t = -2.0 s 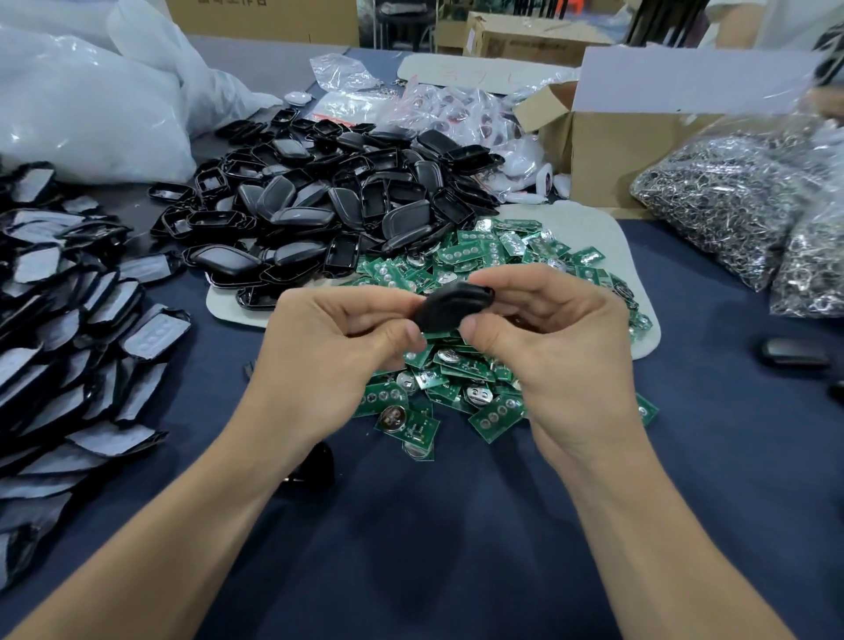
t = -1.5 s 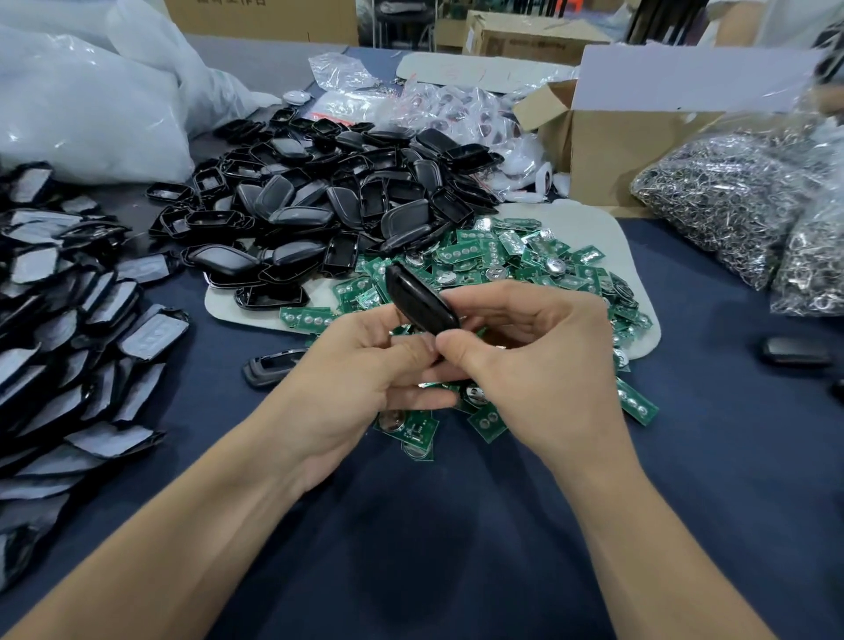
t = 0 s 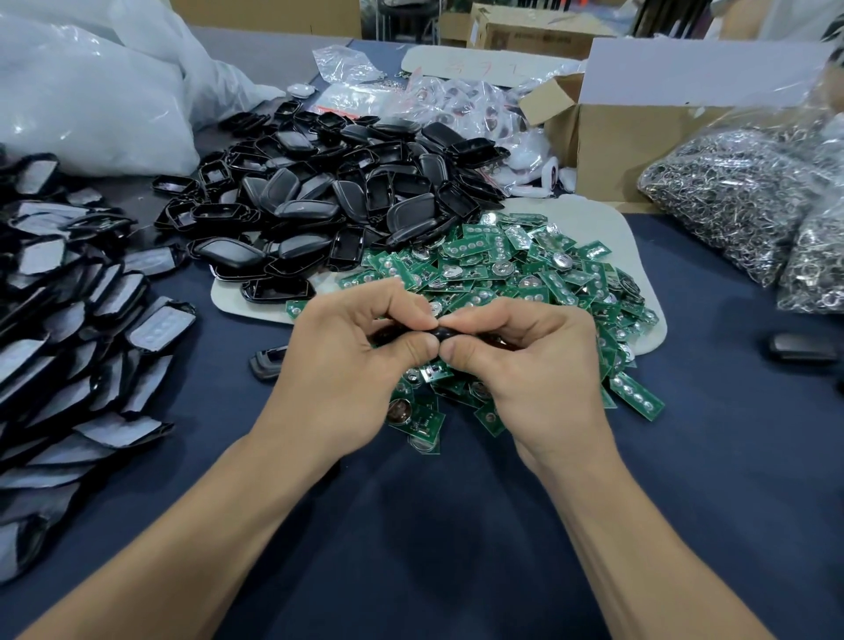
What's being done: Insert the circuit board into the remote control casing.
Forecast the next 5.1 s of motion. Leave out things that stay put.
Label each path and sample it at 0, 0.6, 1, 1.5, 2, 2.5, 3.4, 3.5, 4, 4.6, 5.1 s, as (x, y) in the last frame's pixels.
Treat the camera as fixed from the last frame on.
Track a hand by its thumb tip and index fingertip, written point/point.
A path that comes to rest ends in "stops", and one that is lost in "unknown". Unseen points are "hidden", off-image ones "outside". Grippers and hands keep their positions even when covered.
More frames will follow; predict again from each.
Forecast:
assembled black remote key fob: (442, 337) (426, 318) (419, 325) (407, 317) (427, 308) (432, 303) (431, 307) (436, 302) (440, 310) (652, 337) (760, 373)
left hand: (440, 346)/(431, 328) (446, 327)/(440, 309) (444, 329)/(440, 316) (428, 335)/(425, 280) (424, 329)/(423, 278) (444, 326)/(435, 270) (452, 316)/(447, 253) (442, 314)/(446, 257) (437, 326)/(440, 282) (455, 316)/(455, 272) (450, 353)/(440, 283)
right hand: (439, 346)/(445, 324) (444, 334)/(450, 313) (435, 334)/(446, 315) (428, 341)/(424, 321) (431, 332)/(436, 287) (421, 327)/(401, 308) (436, 325)/(405, 323) (453, 328)/(413, 307) (471, 326)/(429, 288) (681, 355)/(690, 350) (556, 362)/(542, 318)

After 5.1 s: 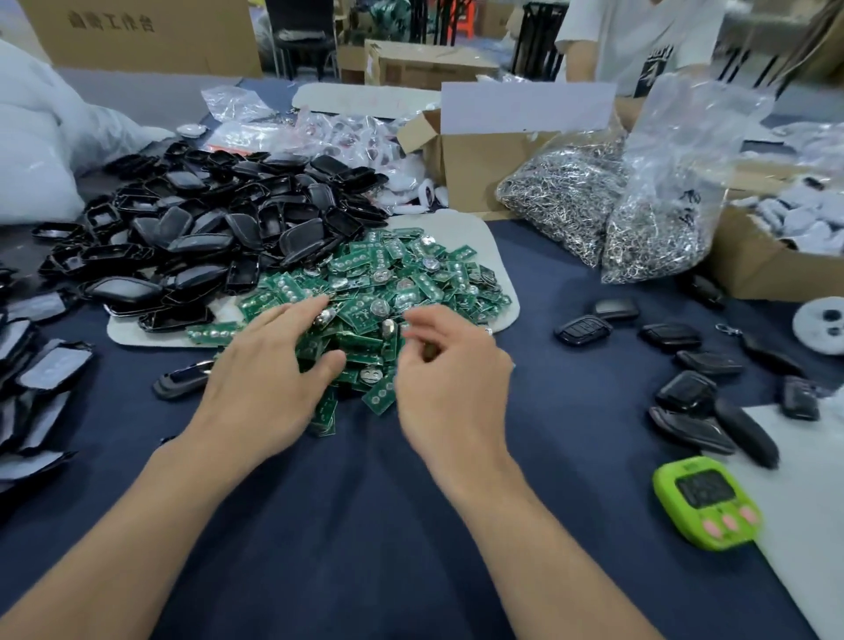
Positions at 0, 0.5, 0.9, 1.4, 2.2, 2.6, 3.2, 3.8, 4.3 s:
black remote casing half: hidden hidden hidden (276, 287) (302, 290) (302, 284) (273, 284) (293, 279) (302, 298)
green circuit board: hidden hidden hidden (330, 291) (321, 287) (311, 290) (335, 272) (308, 289) (301, 292)
left hand: (338, 349)/(324, 292) (249, 303)/(229, 254) (208, 284)/(207, 241) (262, 299)/(260, 274) (293, 314)/(310, 282) (295, 313)/(314, 287) (268, 301)/(280, 298) (299, 310)/(309, 289) (302, 320)/(309, 283)
right hand: (417, 341)/(401, 308) (307, 324)/(289, 287) (308, 318)/(299, 294) (352, 268)/(328, 264) (329, 280)/(332, 269) (323, 282)/(332, 278) (339, 297)/(346, 284) (309, 292)/(314, 301) (307, 288)/(303, 281)

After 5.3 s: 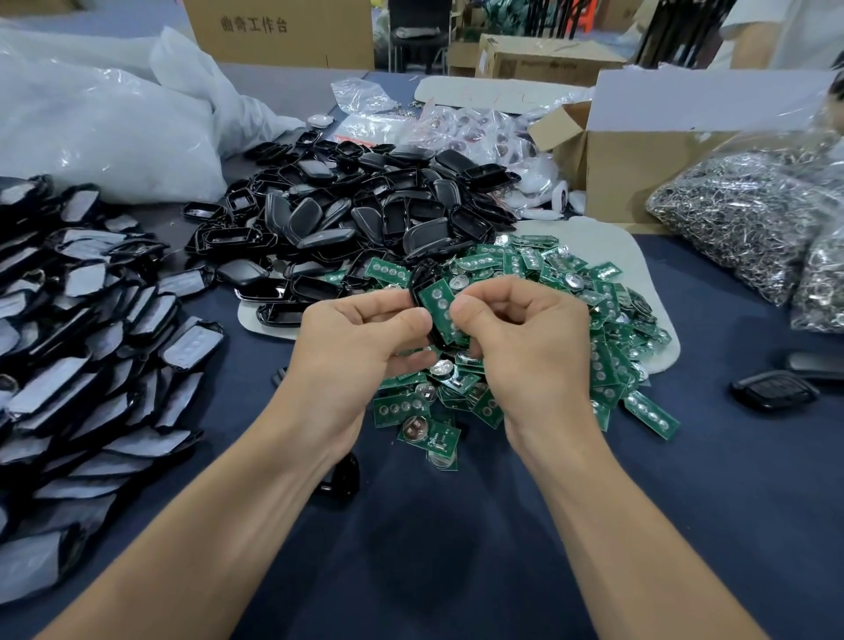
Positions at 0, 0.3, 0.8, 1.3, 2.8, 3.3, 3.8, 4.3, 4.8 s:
black remote casing half: (433, 303) (435, 305) (439, 314) (435, 321) (154, 226) (256, 273) (261, 258) (374, 300) (392, 302)
green circuit board: (443, 311) (444, 309) (441, 314) (435, 324) (154, 229) (258, 276) (260, 261) (374, 301) (391, 303)
black casing half with grey button pad: hidden hidden hidden hidden hidden (343, 292) (417, 297) (472, 303) (445, 314)
left hand: (425, 319)/(428, 306) (429, 319)/(434, 304) (435, 319)/(434, 307) (430, 312)/(443, 321) (168, 226)/(186, 236) (256, 268)/(270, 278) (257, 253)/(278, 262) (370, 298)/(386, 313) (396, 293)/(408, 308)
right hand: (451, 302)/(451, 298) (455, 300)/(453, 300) (457, 305)/(457, 325) (441, 312)/(435, 311) unknown

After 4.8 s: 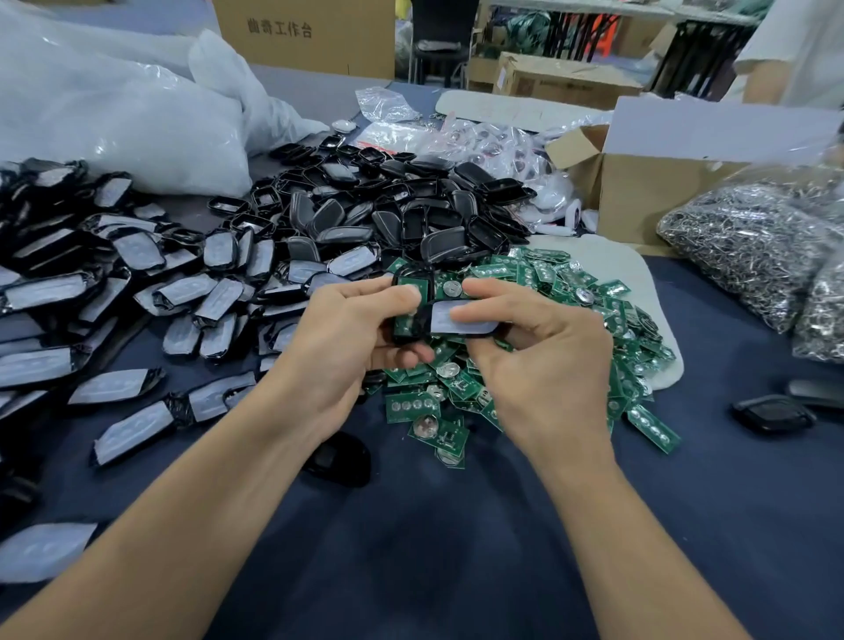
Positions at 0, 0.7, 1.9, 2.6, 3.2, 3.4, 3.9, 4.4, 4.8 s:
black remote casing half: (410, 303) (413, 283) (396, 297) (408, 295) (416, 299) (416, 299) (420, 301) (415, 312) (400, 305)
green circuit board: (409, 305) (413, 285) (396, 297) (408, 295) (416, 299) (416, 300) (420, 303) (414, 313) (400, 305)
black casing half with grey button pad: (462, 318) (455, 323) (472, 318) (472, 315) (495, 298) (499, 295) (486, 307) (478, 318) (465, 320)
left hand: (415, 295)/(425, 311) (428, 307)/(435, 296) (392, 296)/(416, 304) (404, 299)/(411, 282) (416, 303)/(422, 290) (418, 304)/(425, 290) (422, 305)/(430, 293) (416, 317)/(422, 318) (426, 312)/(424, 303)
right hand: (468, 333)/(452, 309) (461, 329)/(461, 317) (480, 314)/(435, 311) (481, 323)/(455, 284) (506, 290)/(469, 291) (510, 288)/(471, 292) (487, 295)/(473, 306) (477, 304)/(498, 322) (463, 307)/(491, 325)

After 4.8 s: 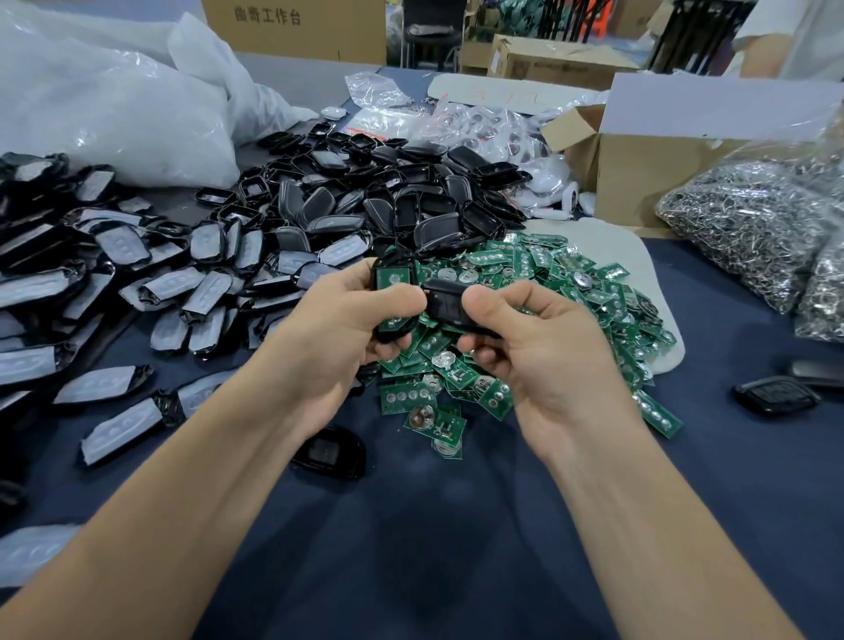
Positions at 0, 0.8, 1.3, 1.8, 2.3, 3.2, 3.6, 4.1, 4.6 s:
black remote casing half: (393, 294) (373, 285) (388, 283) (377, 275) (372, 284) (377, 287) (380, 290) (394, 302) (408, 293)
green circuit board: (393, 294) (373, 284) (387, 282) (373, 275) (368, 284) (373, 289) (377, 292) (390, 304) (408, 294)
black casing half with grey button pad: (460, 307) (434, 312) (444, 304) (454, 300) (434, 318) (444, 314) (440, 317) (444, 338) (485, 303)
left hand: (420, 301)/(417, 291) (409, 299)/(390, 273) (424, 280)/(413, 281) (399, 305)/(411, 280) (418, 294)/(409, 300) (423, 294)/(383, 325) (426, 297)/(397, 319) (449, 316)/(434, 314) (410, 306)/(400, 317)
right hand: (458, 295)/(487, 311) (424, 350)/(440, 268) (436, 342)/(450, 310) (465, 308)/(422, 302) (447, 314)/(403, 316) (450, 326)/(451, 318) (449, 322)/(438, 325) (438, 349)/(423, 342) (479, 313)/(470, 299)

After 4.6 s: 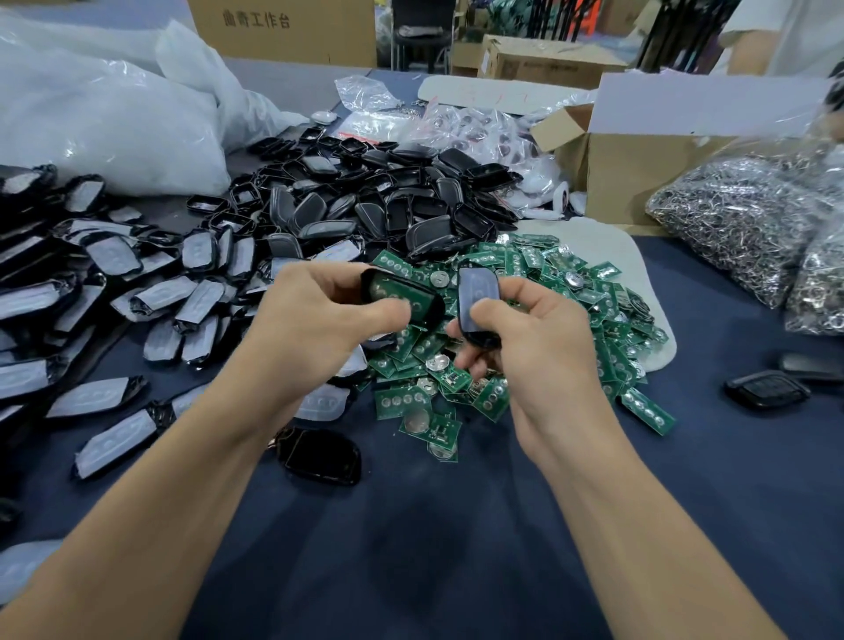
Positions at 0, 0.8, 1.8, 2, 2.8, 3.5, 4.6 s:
black remote casing half: (402, 298) (414, 318) (414, 312) (416, 314) (402, 327) (417, 337) (435, 311)
green circuit board: (402, 300) (414, 316) (416, 310) (419, 311) (401, 327) (419, 336) (434, 306)
black casing half with grey button pad: (479, 306) (452, 309) (459, 302) (461, 303) (437, 328) (454, 315) (467, 309)
left hand: (404, 310)/(395, 323) (422, 315)/(427, 324) (414, 307)/(424, 327) (419, 303)/(429, 319) (395, 276)/(401, 263) (418, 337)/(441, 311) (431, 315)/(436, 287)
right hand: (474, 316)/(464, 302) (453, 310)/(442, 311) (462, 309)/(449, 304) (465, 307)/(452, 305) (436, 332)/(425, 326) (457, 315)/(447, 316) (467, 310)/(462, 318)

